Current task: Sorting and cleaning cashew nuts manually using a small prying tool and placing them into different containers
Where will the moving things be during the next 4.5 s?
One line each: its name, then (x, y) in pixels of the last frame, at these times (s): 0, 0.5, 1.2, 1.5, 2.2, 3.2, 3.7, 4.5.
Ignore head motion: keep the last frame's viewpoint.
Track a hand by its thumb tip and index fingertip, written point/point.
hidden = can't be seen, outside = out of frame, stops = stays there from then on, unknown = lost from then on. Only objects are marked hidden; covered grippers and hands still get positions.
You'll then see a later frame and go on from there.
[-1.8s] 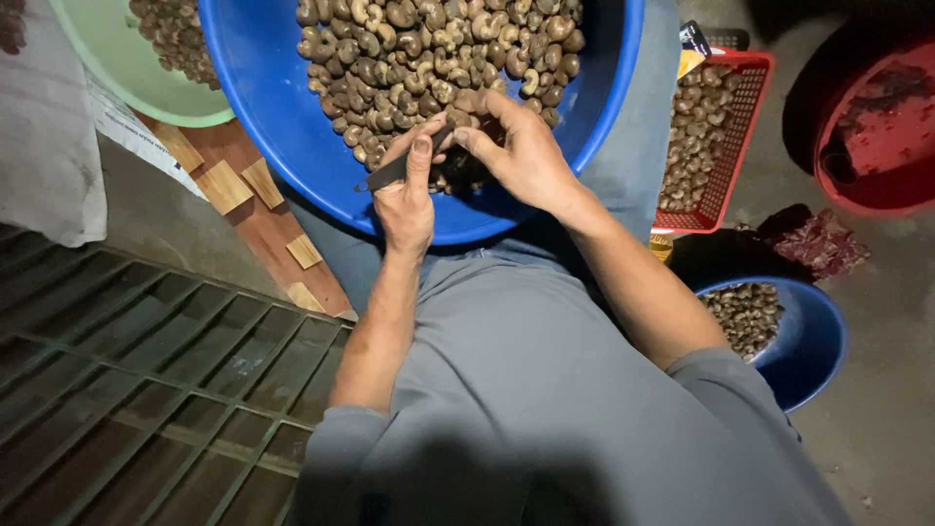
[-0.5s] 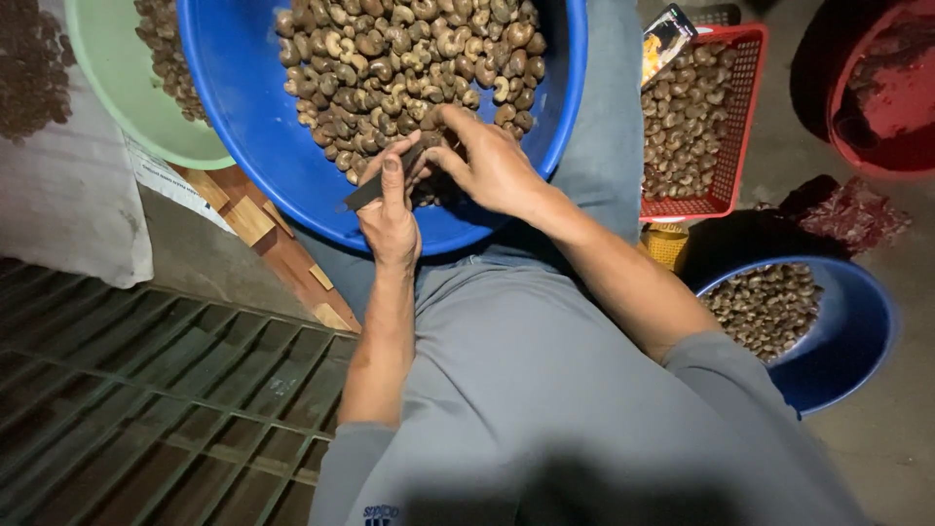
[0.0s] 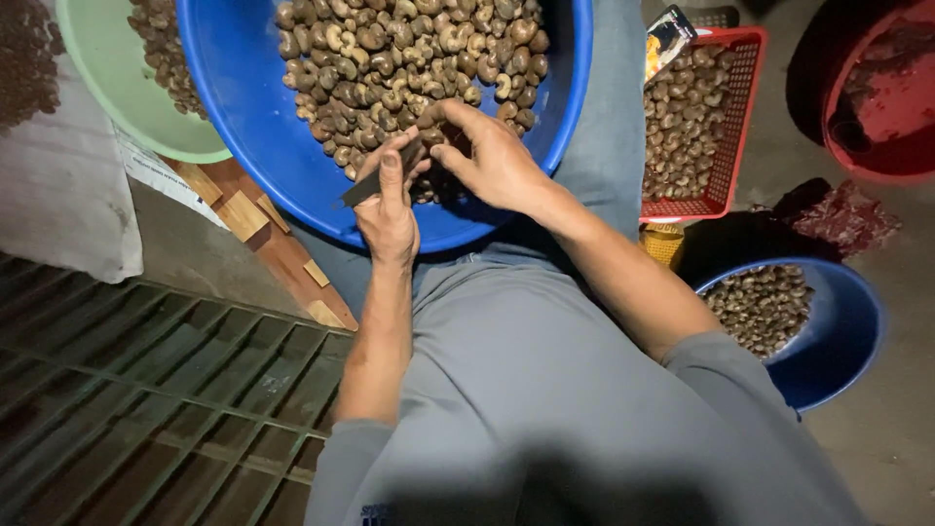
brown cashew nut: (431, 136) (431, 137) (434, 135) (429, 136) (431, 139) (734, 148) hidden hidden
left hand: (386, 155)/(404, 137) (384, 155)/(404, 137) (403, 161)/(416, 146) (407, 159)/(418, 145) (395, 158)/(405, 138) (399, 157)/(412, 142) (394, 160)/(413, 142) (379, 166)/(403, 145)
right hand: (437, 145)/(428, 117) (435, 149)/(430, 127) (440, 150)/(430, 120) (440, 152)/(429, 115) (443, 156)/(433, 113) (711, 143)/(725, 132) (761, 316)/(761, 326) (510, 71)/(491, 46)

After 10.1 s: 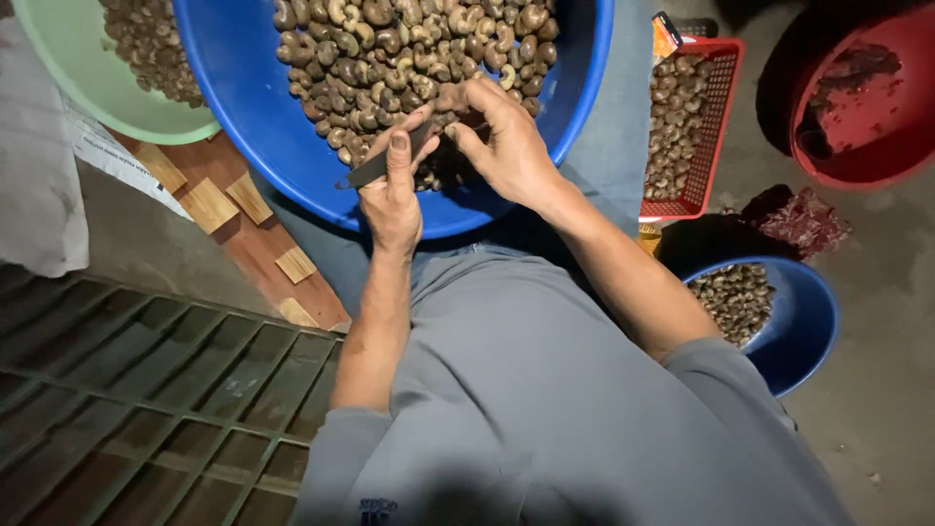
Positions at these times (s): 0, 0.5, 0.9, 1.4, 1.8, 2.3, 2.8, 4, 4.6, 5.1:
brown cashew nut: (444, 118) (443, 121) (446, 113) (448, 116) (448, 117) (470, 109) hidden hidden hidden hidden
left hand: (399, 138)/(420, 117) (391, 139)/(411, 117) (409, 142)/(425, 121) (394, 141)/(412, 116) (415, 142)/(428, 121) (407, 141)/(426, 120) (408, 138)/(429, 124) (417, 155)/(430, 136) (413, 146)/(423, 126) (404, 144)/(415, 121)
right hand: (460, 134)/(447, 106) (459, 136)/(447, 106) (453, 128)/(447, 95) (458, 131)/(448, 88) (462, 131)/(447, 83) (477, 125)/(470, 76) (742, 242)/(744, 231) (504, 50)/(499, 31) (457, 139)/(457, 110) (450, 126)/(439, 117)

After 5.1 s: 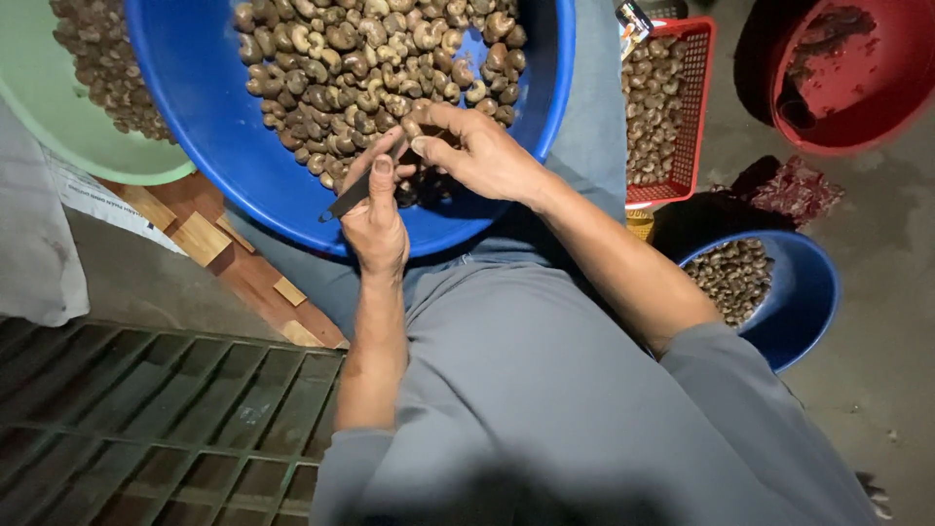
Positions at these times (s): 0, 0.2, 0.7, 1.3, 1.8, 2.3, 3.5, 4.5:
right hand: (423, 139)/(412, 131) (423, 135)/(413, 143) (425, 141)/(407, 148) (416, 141)/(396, 127) (418, 149)/(396, 122) (418, 144)/(418, 133) (419, 138)/(405, 112) (423, 143)/(402, 121)

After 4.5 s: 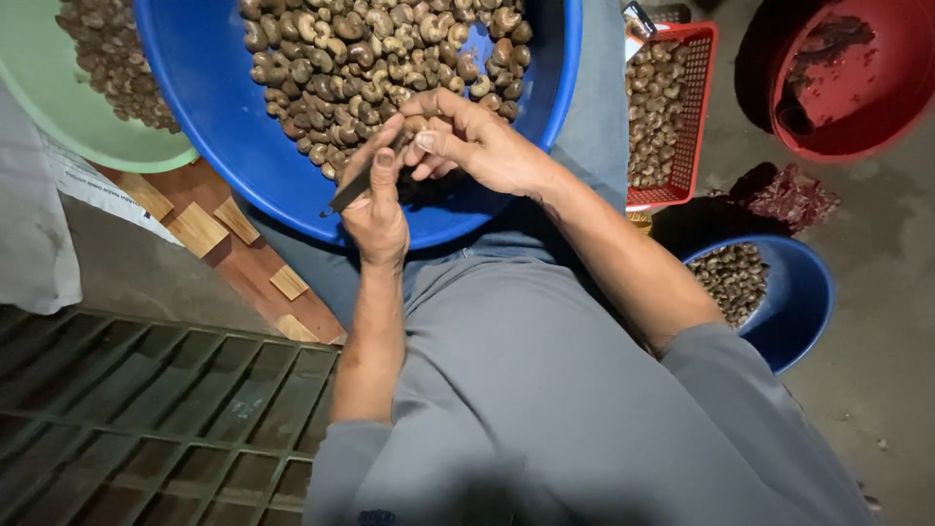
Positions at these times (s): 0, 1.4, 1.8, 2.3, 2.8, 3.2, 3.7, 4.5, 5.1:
right hand: (426, 134)/(405, 113) (420, 163)/(405, 125) (421, 154)/(415, 127) (421, 158)/(426, 131) (415, 146)/(418, 132) (427, 148)/(411, 113) (423, 143)/(426, 125) (427, 144)/(434, 124) (427, 152)/(428, 130)

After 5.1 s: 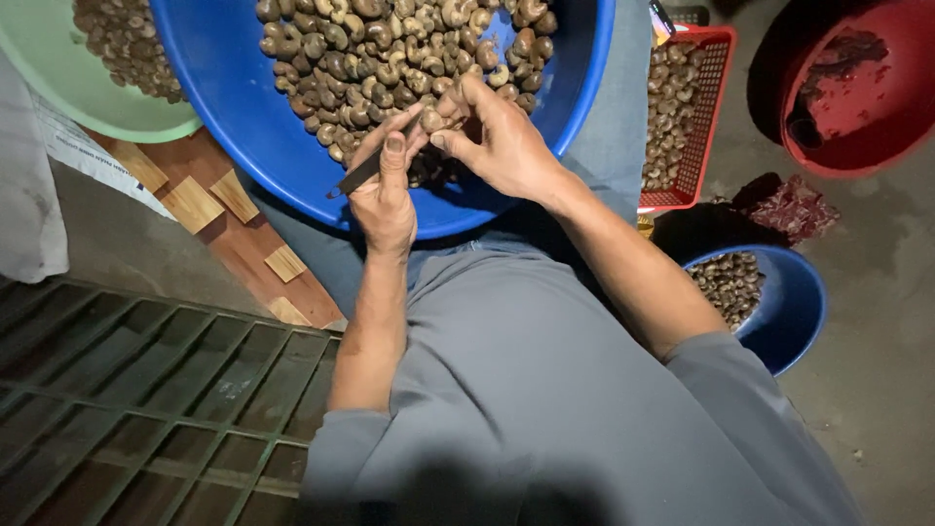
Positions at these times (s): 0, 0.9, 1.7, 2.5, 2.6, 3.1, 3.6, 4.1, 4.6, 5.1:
brown cashew nut: (434, 121) (454, 106) hidden hidden hidden hidden hidden hidden hidden hidden
right hand: (444, 139)/(447, 117) (446, 117)/(453, 98) (728, 115)/(738, 105) (488, 60)/(478, 37) (490, 60)/(477, 36) (491, 57)/(487, 33) (441, 122)/(447, 105) (435, 129)/(427, 96) (443, 128)/(429, 99) (441, 135)/(425, 93)

